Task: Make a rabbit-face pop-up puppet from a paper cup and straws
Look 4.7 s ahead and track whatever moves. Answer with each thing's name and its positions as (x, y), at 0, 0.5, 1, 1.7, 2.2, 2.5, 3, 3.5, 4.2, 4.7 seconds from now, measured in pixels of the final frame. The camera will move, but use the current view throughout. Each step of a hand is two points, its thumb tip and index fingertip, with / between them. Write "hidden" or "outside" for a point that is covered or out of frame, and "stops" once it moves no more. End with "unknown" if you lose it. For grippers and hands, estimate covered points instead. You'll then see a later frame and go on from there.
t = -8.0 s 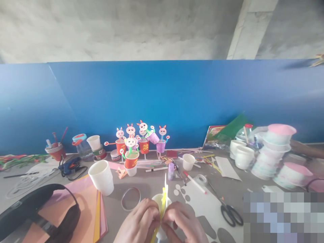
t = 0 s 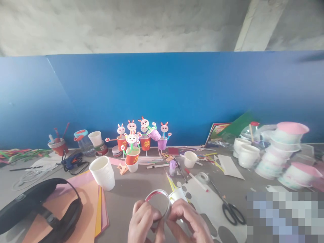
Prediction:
white paper cup puppet with rabbit face and yellow straws: (178, 198) (178, 198) (178, 198) (169, 209) (162, 217) (162, 219) (162, 222) (162, 225) (162, 227) (162, 228)
thin roll of tape: (157, 206) (147, 204) (139, 202) (132, 196) stops

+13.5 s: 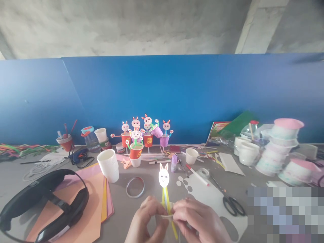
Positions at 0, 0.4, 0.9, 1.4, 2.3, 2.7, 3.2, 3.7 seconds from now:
left hand: (163, 216)/(161, 226) (164, 219)/(165, 230) (166, 221)/(166, 233) (165, 223)/(166, 233) (165, 217)/(167, 227) (165, 213)/(169, 221) (163, 218)/(166, 225) (164, 213)/(168, 219)
right hand: (180, 215)/(175, 224) (177, 215)/(177, 226) (184, 219)/(180, 227) (184, 222)/(179, 225) (184, 215)/(179, 220) (181, 208)/(176, 217) (186, 214)/(181, 217) (182, 210)/(178, 213)

